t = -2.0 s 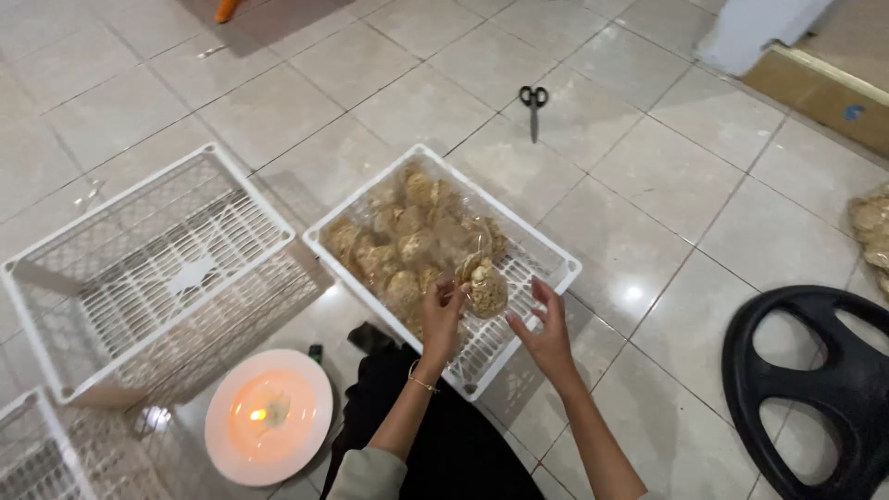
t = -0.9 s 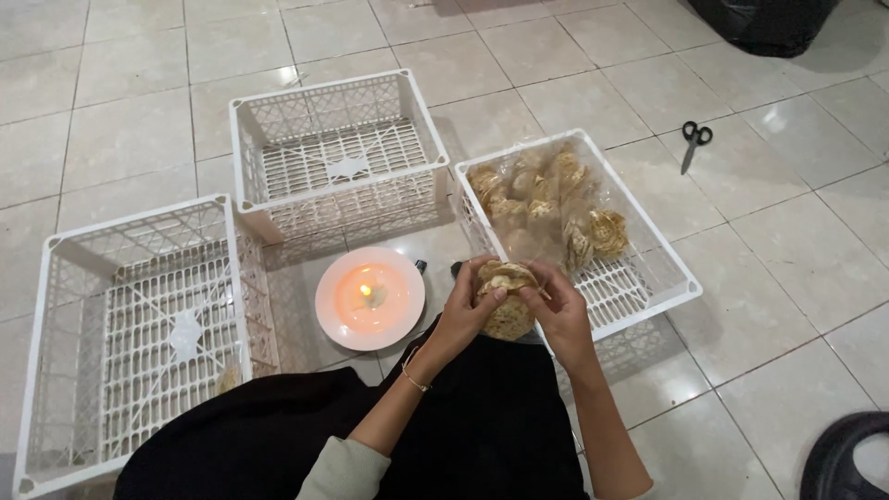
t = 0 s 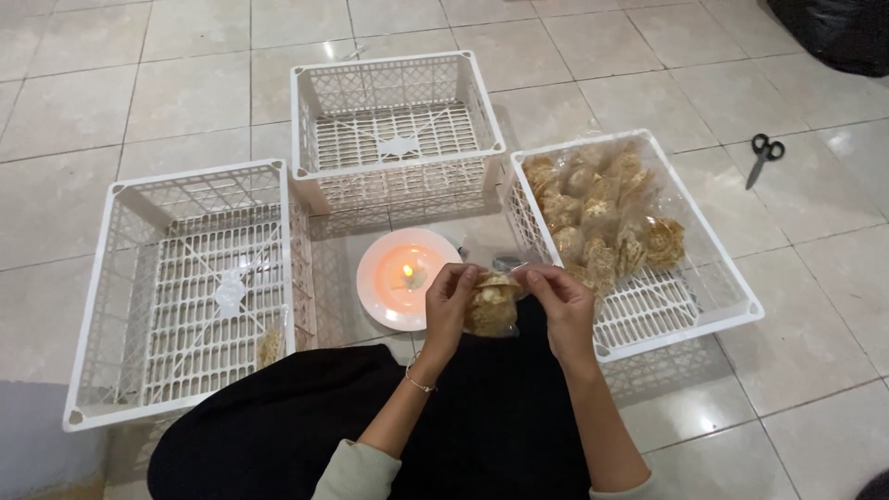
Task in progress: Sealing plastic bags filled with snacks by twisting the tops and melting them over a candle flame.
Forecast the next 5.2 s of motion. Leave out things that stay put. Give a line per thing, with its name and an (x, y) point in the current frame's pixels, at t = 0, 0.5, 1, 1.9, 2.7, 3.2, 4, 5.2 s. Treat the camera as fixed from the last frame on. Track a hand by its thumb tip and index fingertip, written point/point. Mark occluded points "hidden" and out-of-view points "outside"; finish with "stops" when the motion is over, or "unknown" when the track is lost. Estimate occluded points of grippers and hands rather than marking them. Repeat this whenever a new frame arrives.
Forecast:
clear plastic bag of round crackers: (492, 304) (462, 300) (433, 311) (420, 319) stops
left hand: (473, 266)/(483, 270) (443, 261)/(442, 256) (406, 282)/(410, 285) (392, 294)/(397, 296) (387, 290)/(377, 284) (401, 295)/(395, 281) (397, 292)/(399, 297) (419, 298)/(421, 307)
right hand: (527, 271)/(521, 268) (495, 266)/(487, 263) (462, 279)/(457, 277) (442, 279)/(444, 263) (441, 285)/(436, 271) (441, 285)/(440, 274) (430, 293)/(430, 280) (432, 288)/(430, 288)

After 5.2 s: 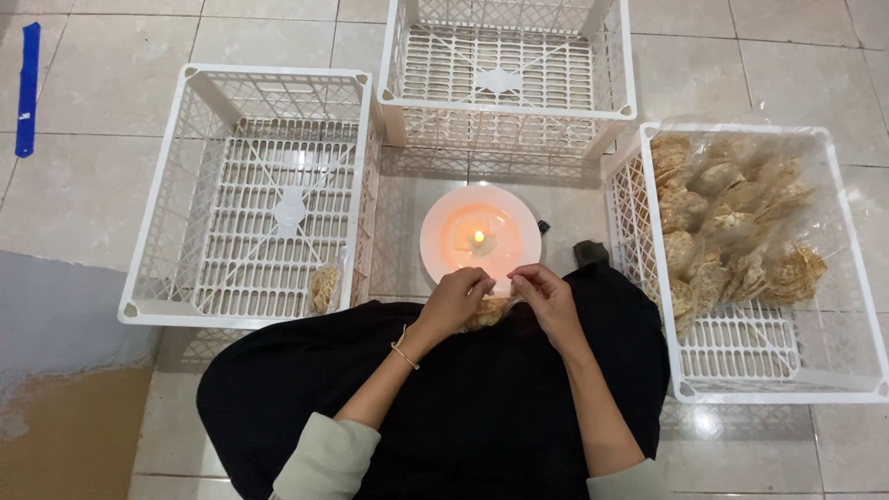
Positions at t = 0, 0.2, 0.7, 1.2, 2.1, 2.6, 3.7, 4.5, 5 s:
right hand: (511, 277)/(507, 276) (499, 293)/(502, 273) (495, 293)/(493, 277) (502, 289)/(497, 275) (499, 292)/(495, 288) (508, 284)/(502, 278) (510, 282)/(502, 275) (500, 289)/(493, 276) (503, 282)/(493, 274)

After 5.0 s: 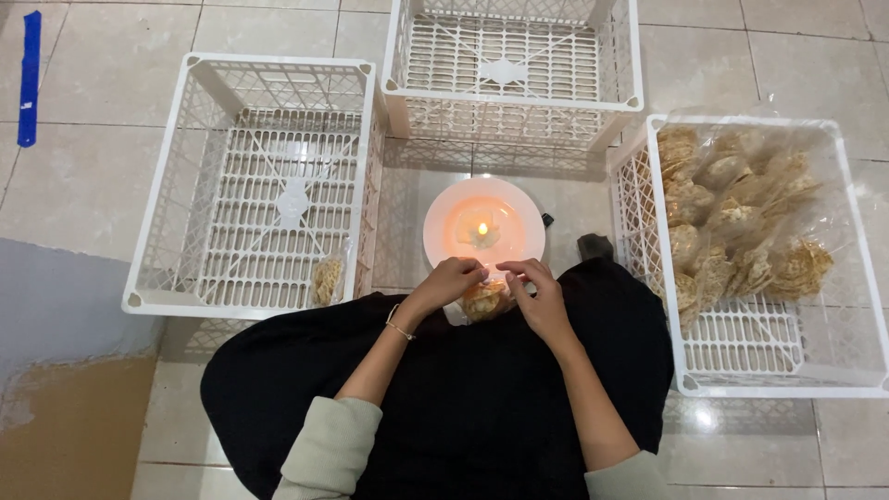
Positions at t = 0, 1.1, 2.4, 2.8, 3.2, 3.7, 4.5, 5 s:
clear plastic bag of round crackers: (483, 300) (490, 302) (797, 488) outside outside outside (751, 499) outside
left hand: (485, 274)/(487, 285) (492, 285)/(490, 278) (844, 488)/(843, 486) outside outside outside (780, 484)/(760, 490) (796, 497)/(767, 499)
right hand: (506, 274)/(496, 266) (506, 280)/(507, 265) (861, 493)/(857, 484) outside outside outside outside outside

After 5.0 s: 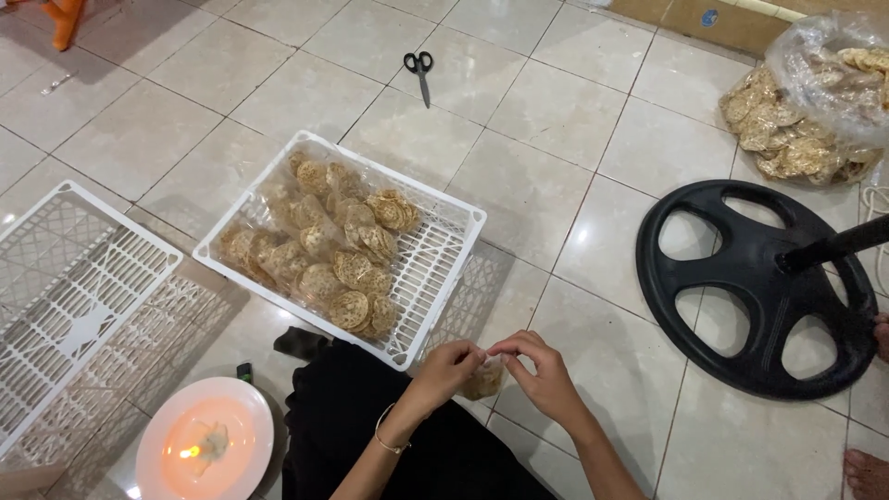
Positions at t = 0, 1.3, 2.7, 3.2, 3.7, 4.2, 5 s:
clear plastic bag of round crackers: (481, 379) (469, 391) (462, 376) (405, 378) (360, 401) (331, 405) (339, 416)
left hand: (483, 350)/(476, 372) (475, 357)/(473, 375) (450, 360)/(453, 362) (395, 351)/(401, 349) (309, 375)/(325, 364) (265, 390)/(284, 383) (279, 391)/(296, 382)
right hand: (502, 355)/(487, 354) (486, 368)/(473, 361) (474, 348)/(475, 352) (430, 335)/(417, 339) (379, 337)/(371, 339) (352, 342)/(349, 344) (341, 355)/(339, 346)

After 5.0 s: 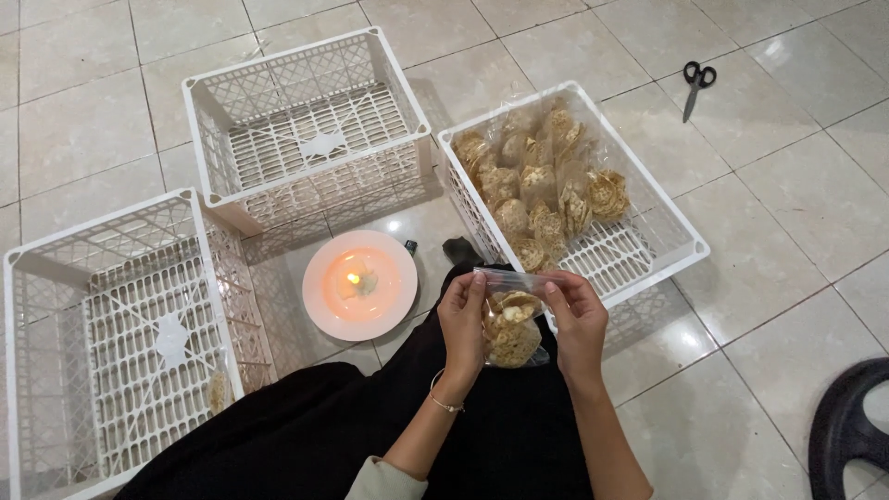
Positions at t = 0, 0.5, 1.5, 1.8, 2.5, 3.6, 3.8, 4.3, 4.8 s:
clear plastic bag of round crackers: (511, 326) (489, 323) (377, 335) (369, 335) (365, 333) (354, 336) stops
left hand: (477, 275)/(490, 277) (448, 272)/(459, 277) (331, 307)/(338, 308) (323, 309)/(330, 309) (322, 313)/(327, 314) (305, 317)/(312, 316) stops
right hand: (548, 280)/(546, 272) (523, 275)/(515, 264) (380, 282)/(377, 289) (374, 283)/(371, 285) (367, 285)/(364, 290) (351, 288)/(349, 292) stops

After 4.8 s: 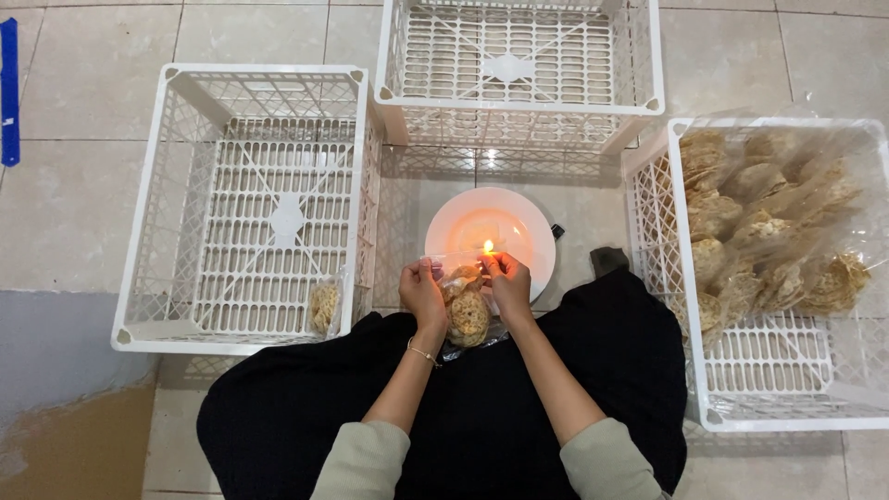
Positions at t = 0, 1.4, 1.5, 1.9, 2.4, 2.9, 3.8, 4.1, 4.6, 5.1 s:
clear plastic bag of round crackers: (465, 307) (471, 304) (471, 304) (472, 305) (474, 305) (474, 305) (472, 315) (476, 319) stops
left hand: (423, 260)/(430, 263) (430, 256)/(435, 257) (431, 256)/(435, 257) (434, 255)/(437, 255) (436, 256)/(438, 255) (436, 256)/(440, 256) (431, 265)/(438, 268) (434, 273)/(440, 273) (436, 277)/(444, 277) (434, 280)/(444, 280)
right hand: (484, 255)/(480, 258) (494, 253)/(486, 257) (494, 254)/(487, 258) (495, 253)/(487, 258) (501, 255)/(493, 258) (503, 254)/(494, 258) (501, 275)/(495, 277) (507, 281)/(502, 283) (507, 284)/(507, 279) (514, 285)/(509, 281)

